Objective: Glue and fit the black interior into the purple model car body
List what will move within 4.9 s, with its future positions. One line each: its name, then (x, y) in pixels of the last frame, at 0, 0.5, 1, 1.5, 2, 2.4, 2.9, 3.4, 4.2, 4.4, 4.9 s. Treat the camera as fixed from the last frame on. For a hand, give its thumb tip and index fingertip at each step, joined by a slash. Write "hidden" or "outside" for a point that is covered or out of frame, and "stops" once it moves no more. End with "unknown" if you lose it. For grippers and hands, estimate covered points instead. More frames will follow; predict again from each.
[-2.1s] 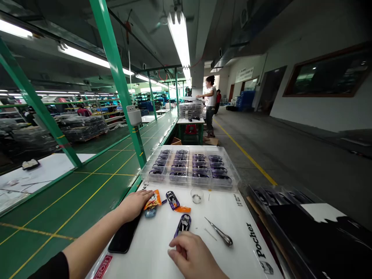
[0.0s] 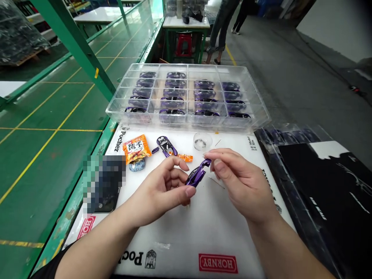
purple model car body: (198, 174) (190, 172) (191, 170) (202, 171) (203, 187) (196, 178) (197, 177) (199, 181) (197, 176) stops
wooden toothpick: (217, 143) (217, 143) (217, 143) (217, 143) (217, 143) (217, 143) (217, 143) (216, 142) (206, 142) stops
left hand: (197, 188)/(185, 173) (174, 167)/(179, 167) (176, 166)/(182, 160) (185, 169)/(190, 167) (191, 171)/(198, 161) (194, 175)/(206, 181) (196, 176)/(210, 174) (197, 186)/(212, 177) (200, 176)/(202, 173) stops
right hand: (214, 163)/(204, 156) (211, 166)/(206, 161) (214, 162)/(210, 158) (219, 159)/(214, 154) (215, 165)/(211, 160) (234, 140)/(229, 141) (219, 139)/(220, 138) (218, 139)/(219, 140) (211, 140)/(210, 142) stops

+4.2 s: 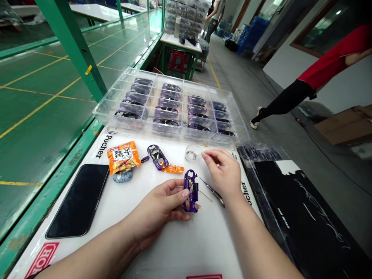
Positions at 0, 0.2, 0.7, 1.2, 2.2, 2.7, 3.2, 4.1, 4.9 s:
wooden toothpick: (199, 155) (197, 156) (198, 155) (201, 154) (213, 158) (206, 169) (206, 169) (205, 169) (213, 151)
left hand: (193, 191)/(194, 187) (194, 192)/(193, 188) (191, 192)/(193, 189) (192, 191)/(192, 187) (191, 188)/(191, 181) (191, 187)/(193, 178) (191, 188)/(193, 180) (191, 187)/(192, 179) (187, 187)/(187, 184)
right hand: (203, 154)/(202, 155) (202, 155)/(200, 157) (202, 155)/(200, 156) (208, 152)/(207, 153) (224, 152)/(225, 157) (216, 164)/(216, 165) (215, 164)/(216, 165) (216, 163)/(217, 164) (220, 147)/(219, 150)

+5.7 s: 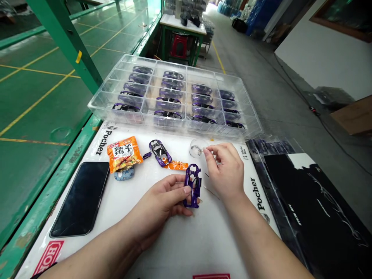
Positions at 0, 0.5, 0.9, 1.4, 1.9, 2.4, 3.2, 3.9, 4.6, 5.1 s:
wooden toothpick: (201, 150) (201, 150) (201, 150) (201, 149) (202, 149) (202, 148) (202, 150) (208, 149) stops
right hand: (206, 150)/(203, 151) (206, 150)/(205, 152) (206, 149)/(205, 152) (206, 149)/(204, 151) (206, 150)/(204, 152) (207, 149)/(205, 151) (207, 150)/(205, 152) (215, 144)/(215, 146) (216, 143)/(215, 148) (219, 142)/(218, 147)

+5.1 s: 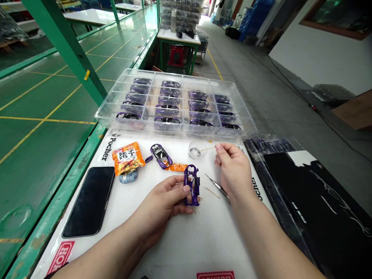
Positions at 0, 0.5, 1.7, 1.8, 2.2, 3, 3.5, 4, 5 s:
purple model car body: (192, 185) (192, 185) (199, 189) (199, 190) (199, 190) (199, 190) (199, 190) (198, 188) (193, 184)
wooden toothpick: (208, 149) (207, 149) (207, 175) (205, 177) (202, 180) (200, 179) (200, 180) (211, 170) (209, 155)
left hand: (193, 187)/(193, 182) (193, 187)/(194, 183) (203, 196)/(203, 186) (203, 196)/(203, 186) (202, 196)/(203, 186) (203, 196)/(203, 185) (202, 196)/(203, 186) (201, 194)/(201, 186) (193, 188)/(193, 179)
right hand: (215, 143)/(216, 148) (214, 145)/(214, 147) (217, 173)/(218, 176) (216, 175)/(217, 178) (211, 176)/(212, 181) (209, 178)/(210, 181) (208, 179)/(210, 181) (219, 168)/(220, 171) (212, 152)/(210, 155)

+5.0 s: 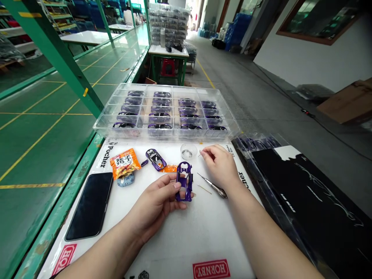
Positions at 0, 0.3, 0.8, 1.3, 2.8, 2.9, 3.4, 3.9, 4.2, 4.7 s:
purple model car body: (184, 181) (183, 177) (186, 180) (185, 180) (180, 174) (180, 174) (185, 177) stops
left hand: (184, 184)/(185, 177) (181, 182)/(186, 172) (180, 184)/(190, 173) (185, 193)/(183, 175) (180, 186)/(172, 166) (181, 188)/(172, 166) (187, 197)/(176, 168) (189, 202)/(176, 170) (192, 210)/(176, 171) (192, 207)/(176, 172)
right hand: (202, 152)/(201, 155) (202, 152)/(203, 151) (200, 167)/(195, 161) (199, 171)/(192, 163) (190, 182)/(191, 160) (192, 180)/(192, 160) (199, 176)/(198, 160) (199, 175)/(196, 161) stops

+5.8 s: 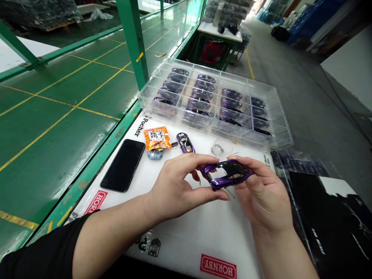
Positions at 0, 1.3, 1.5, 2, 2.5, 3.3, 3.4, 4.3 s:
purple model car body: (227, 174) (230, 172) (226, 173) (229, 172) (226, 173) (250, 161) (248, 161) (246, 158)
left hand: (236, 207)/(223, 163) (237, 203)/(220, 161) (237, 203)/(221, 162) (236, 203)/(221, 162) (233, 201)/(220, 162) (231, 203)/(214, 178) (231, 204)/(213, 183) (216, 178)/(200, 185)
right hand: (246, 174)/(240, 160) (248, 172)/(243, 158) (246, 173)/(241, 159) (248, 173)/(244, 158) (247, 174)/(241, 159) (274, 162)/(261, 153) (271, 162)/(259, 153) (271, 159)/(257, 152)

